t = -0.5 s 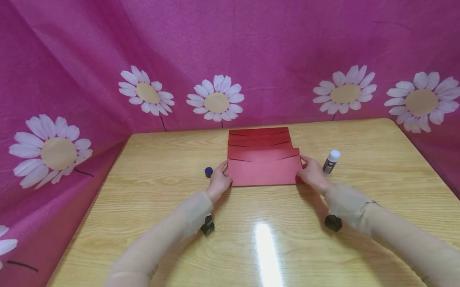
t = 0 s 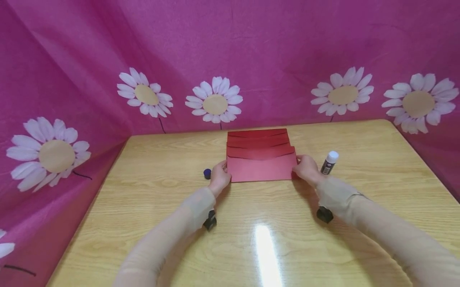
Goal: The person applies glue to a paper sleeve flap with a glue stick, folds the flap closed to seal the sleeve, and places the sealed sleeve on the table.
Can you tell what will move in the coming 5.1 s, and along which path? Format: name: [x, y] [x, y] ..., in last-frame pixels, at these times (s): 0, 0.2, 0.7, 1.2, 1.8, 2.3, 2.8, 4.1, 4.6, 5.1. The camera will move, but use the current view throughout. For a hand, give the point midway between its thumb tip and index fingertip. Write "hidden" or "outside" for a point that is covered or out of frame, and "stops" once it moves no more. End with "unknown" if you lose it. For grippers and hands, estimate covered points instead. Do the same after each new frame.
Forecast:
blue and white glue stick: [329, 163] [329, 163] [329, 163] [329, 163] [329, 163] [329, 163] [329, 163] [320, 165] [303, 164] [285, 171]
left hand: [230, 166] [230, 165] [230, 165] [231, 166] [237, 166] [235, 178] [228, 182] [232, 188] [245, 185] [261, 186]
right hand: [295, 162] [292, 162] [293, 165] [293, 165] [297, 166] [314, 177] [331, 175] [316, 162] [300, 161] [283, 168]

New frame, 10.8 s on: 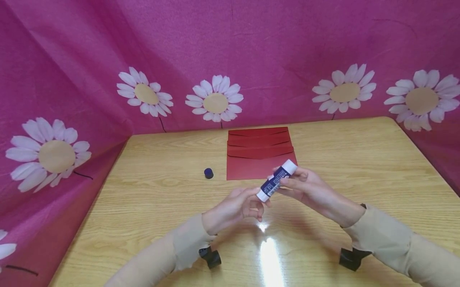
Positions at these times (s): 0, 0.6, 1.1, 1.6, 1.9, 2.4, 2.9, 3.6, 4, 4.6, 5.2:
blue and white glue stick: [277, 181] [275, 179] [276, 180] [276, 179] [279, 180] [290, 180] [292, 181] [292, 187] [291, 187] [291, 186] [290, 181]
blue glue stick cap: [208, 173] [208, 173] [208, 173] [208, 173] [208, 173] [208, 173] [208, 173] [209, 173] [208, 173] [217, 168] [239, 172]
left hand: [268, 188] [265, 192] [264, 193] [266, 193] [264, 192] [236, 175] [217, 164] [217, 170] [216, 170] [224, 166] [242, 172]
right hand: [277, 175] [276, 175] [277, 175] [277, 174] [277, 171] [285, 171] [285, 182] [287, 187] [287, 187] [286, 185] [285, 182]

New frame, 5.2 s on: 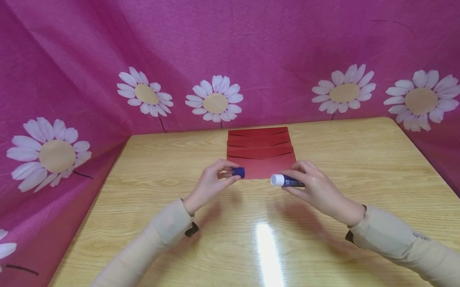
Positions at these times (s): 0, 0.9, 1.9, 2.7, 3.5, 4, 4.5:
blue and white glue stick: [289, 181] [282, 187] [279, 190] [279, 190] [279, 193] [278, 194] [275, 195]
blue glue stick cap: [239, 172] [257, 186] [261, 190] [262, 188] [263, 192] [264, 192] [260, 191]
left hand: [241, 172] [259, 186] [262, 190] [265, 190] [266, 191] [266, 193] [264, 189]
right hand: [284, 182] [279, 186] [273, 188] [273, 188] [271, 191] [271, 192] [268, 194]

